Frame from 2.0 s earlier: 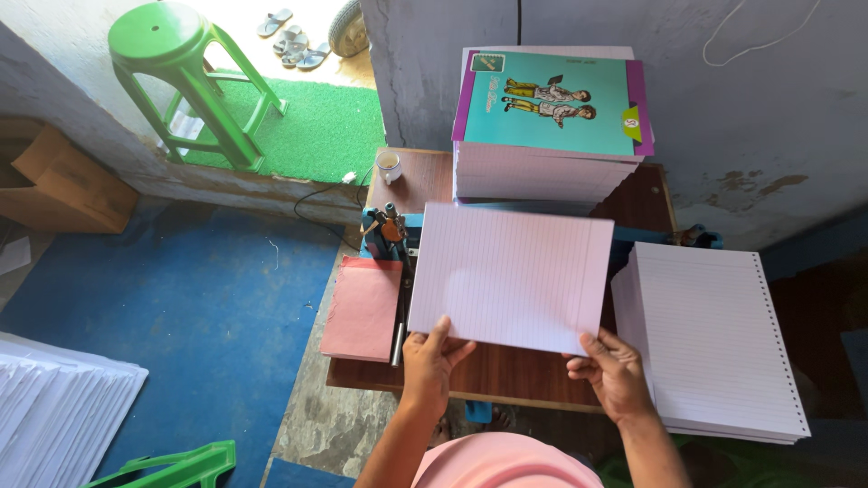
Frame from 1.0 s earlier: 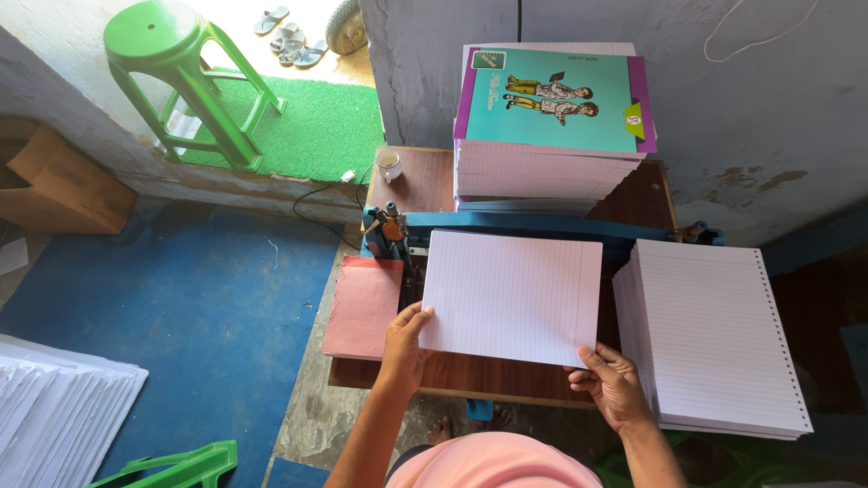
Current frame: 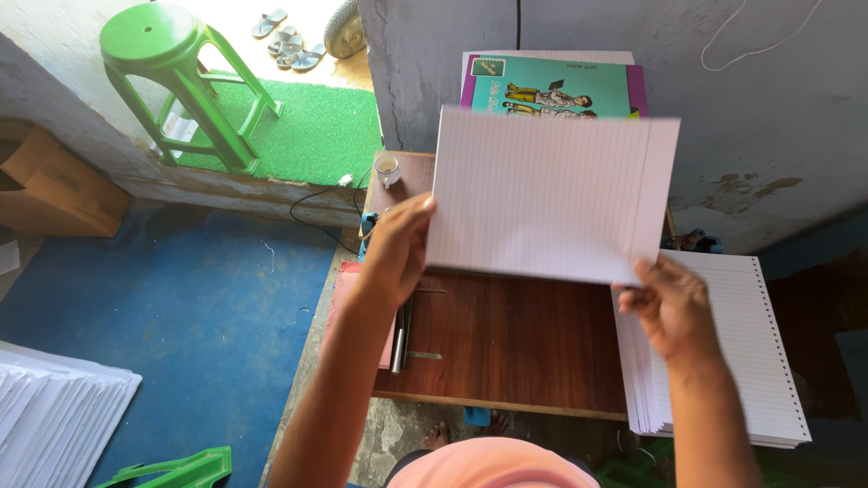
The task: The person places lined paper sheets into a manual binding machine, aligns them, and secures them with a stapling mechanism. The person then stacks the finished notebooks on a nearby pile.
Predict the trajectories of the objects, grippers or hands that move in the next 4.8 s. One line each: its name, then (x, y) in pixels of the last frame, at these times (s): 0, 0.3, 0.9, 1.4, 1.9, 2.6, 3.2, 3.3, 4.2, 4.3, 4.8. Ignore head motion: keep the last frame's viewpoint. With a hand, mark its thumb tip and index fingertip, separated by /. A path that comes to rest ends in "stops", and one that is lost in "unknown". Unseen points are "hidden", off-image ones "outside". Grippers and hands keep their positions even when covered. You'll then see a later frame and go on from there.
lined paper bundle with teal back cover: (551, 197) (560, 132) (571, 125) (621, 125) (628, 144) (539, 235) (503, 298) (501, 304) (486, 311) stops
clear plastic cover sheet: hidden hidden (469, 120) (503, 102) (506, 103) (544, 106) stops
left hand: (426, 206)/(448, 200) (449, 116)/(465, 123) (472, 93)/(471, 108) (472, 79)/(469, 91) (474, 85)/(447, 80) (452, 294)/(461, 285) (447, 337)/(456, 347) (445, 341)/(455, 351) (437, 342)/(447, 347) (436, 339)/(446, 344) (446, 340)/(449, 340)
right hand: (642, 264)/(628, 257) (652, 188)/(637, 189) (651, 175)/(650, 176) (698, 179)/(694, 178) (711, 221)/(701, 221) (624, 303)/(615, 294) (573, 346)/(572, 348) (565, 349)/(565, 350) (545, 335)/(540, 337) (542, 334)/(537, 334) (540, 331)/(542, 326)

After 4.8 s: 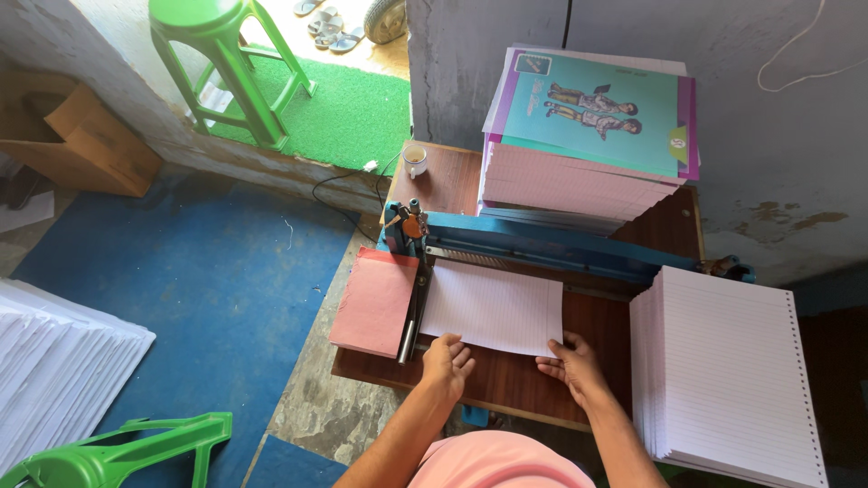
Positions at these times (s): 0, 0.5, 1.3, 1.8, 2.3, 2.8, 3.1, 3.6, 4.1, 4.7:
lined paper bundle with teal back cover: (492, 308) (495, 304) (502, 302) (500, 302) (500, 305) (499, 305) (493, 305) (488, 310) (495, 303) (526, 266)
left hand: (454, 335)/(457, 335) (460, 328)/(459, 332) (468, 326)/(466, 329) (467, 323)/(463, 328) (466, 325)/(462, 334) (463, 325)/(460, 332) (453, 331)/(456, 331) (488, 367)/(490, 338) (493, 323)/(498, 314) (493, 254)/(500, 249)
right hand: (550, 338)/(553, 333) (540, 338)/(557, 317) (547, 351)/(562, 312) (545, 350)/(559, 309) (543, 353)/(559, 312) (548, 338)/(562, 316) (550, 332)/(550, 327) (544, 346)/(547, 340) (566, 329)/(563, 327) (559, 295)/(556, 287)

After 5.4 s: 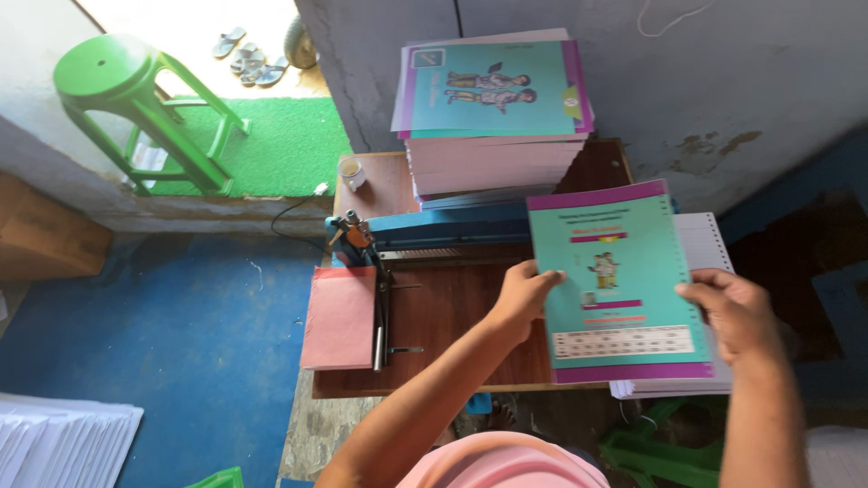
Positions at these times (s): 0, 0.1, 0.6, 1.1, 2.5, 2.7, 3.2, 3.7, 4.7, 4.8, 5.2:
lined paper bundle with teal back cover: (617, 282) (649, 289) (693, 305) (687, 307) (680, 305) (666, 312) stops
left hand: (560, 274)/(564, 273) (584, 280)/(588, 281) (628, 296)/(625, 293) (623, 294)/(614, 286) (636, 285)/(617, 274) (583, 260)/(568, 250) (433, 158)/(414, 132) (445, 140)/(415, 99) (437, 142)/(448, 135) stops
right hand: (685, 287)/(684, 277) (718, 297)/(723, 285) (757, 308)/(762, 302) (750, 313)/(758, 306) (736, 263)/(759, 264) (698, 219)/(725, 188) (537, 146)/(537, 97) (546, 130)/(544, 102) (549, 134)/(547, 123) stops

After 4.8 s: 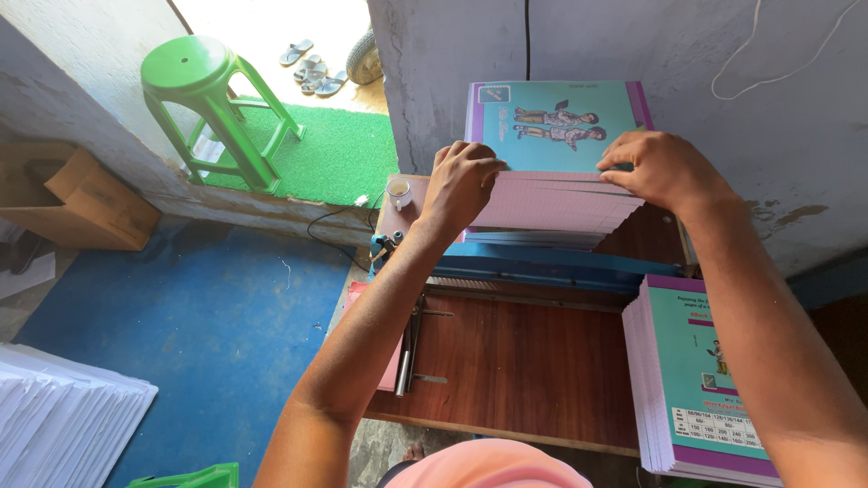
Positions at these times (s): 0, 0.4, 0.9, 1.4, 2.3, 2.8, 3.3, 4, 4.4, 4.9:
paper bundle with teal illustrated front cover: (559, 127) (559, 128) (559, 123) (566, 109) (549, 288) (590, 295) (624, 279) (673, 236) (687, 223) (757, 276)
left hand: (494, 171)/(505, 168) (495, 171)/(506, 168) (516, 176)/(504, 155) (494, 123)/(500, 118) (495, 279)/(494, 272) (512, 287)/(515, 279) (551, 264)/(549, 246) (589, 222)/(593, 218) (606, 206)/(610, 205) (663, 265)/(669, 255)
right hand: (603, 178)/(602, 167) (602, 175)/(603, 168) (607, 150)/(609, 149) (642, 97)/(649, 103) (621, 274)/(622, 271) (663, 300)/(704, 263) (704, 288)/(691, 274) (753, 246)/(739, 240) (778, 238)/(775, 227) outside/(847, 288)

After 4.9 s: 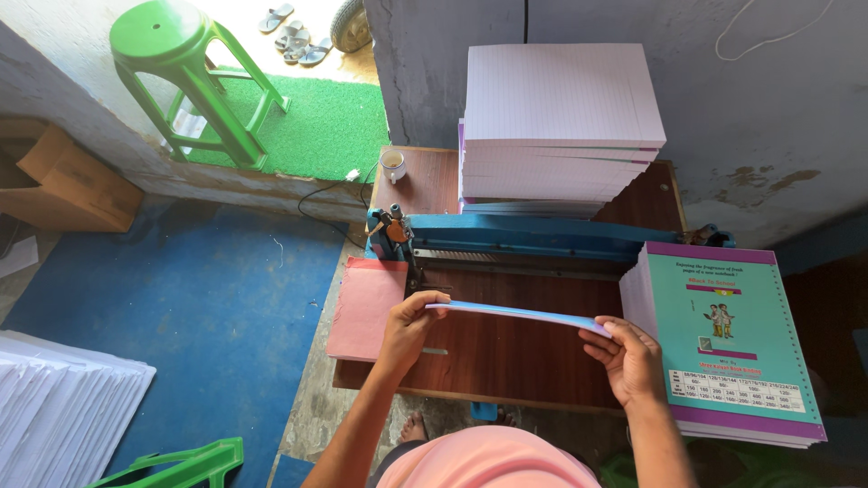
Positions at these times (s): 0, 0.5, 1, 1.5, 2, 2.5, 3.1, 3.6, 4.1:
paper bundle with teal illustrated front cover: (518, 314) (494, 319) (523, 303) (555, 287) (601, 277) (652, 273) (594, 283) (571, 295) (583, 290)
left hand: (442, 308)/(448, 300) (407, 318)/(425, 330) (460, 304)/(448, 325) (504, 288)/(489, 274) (591, 325)/(580, 332) (636, 303)/(600, 314) (569, 307)/(549, 314) (553, 317)/(531, 320) (562, 314)/(539, 321)
right hand: (614, 324)/(599, 319) (585, 353)/(579, 349) (607, 339)/(602, 337) (636, 316)/(629, 315) (704, 313)/(701, 306) (765, 308)/(745, 298) (686, 304)/(675, 290) (657, 315)/(646, 299) (671, 299)/(666, 284)

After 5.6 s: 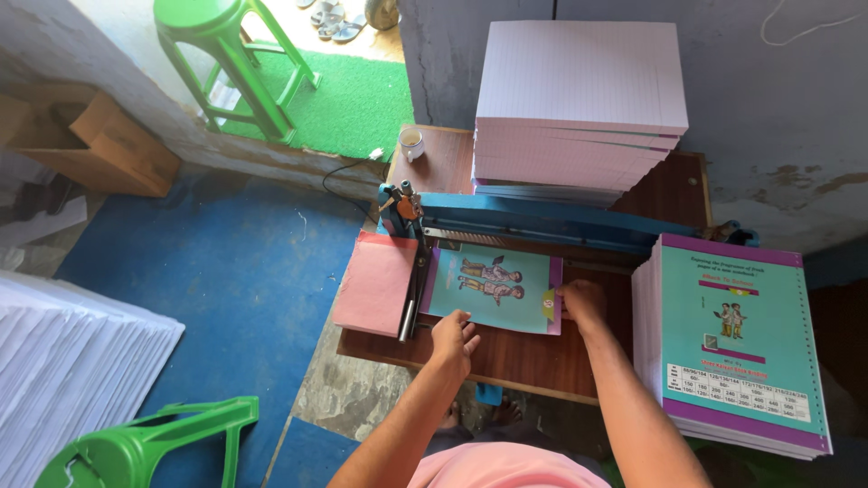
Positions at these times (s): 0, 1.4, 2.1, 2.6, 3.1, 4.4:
paper bundle with teal illustrated front cover: (492, 286) (473, 288) (473, 289) (475, 288) (482, 300) (528, 270)
left hand: (467, 310)/(466, 308) (454, 309)/(454, 307) (449, 311)/(450, 310) (444, 305)/(449, 309) (445, 322)/(450, 326) (494, 264)/(499, 258)
right hand: (554, 282)/(553, 287) (521, 284)/(521, 291) (521, 285)/(520, 289) (522, 285)/(522, 287) (525, 315)/(525, 314) (564, 300)/(572, 283)

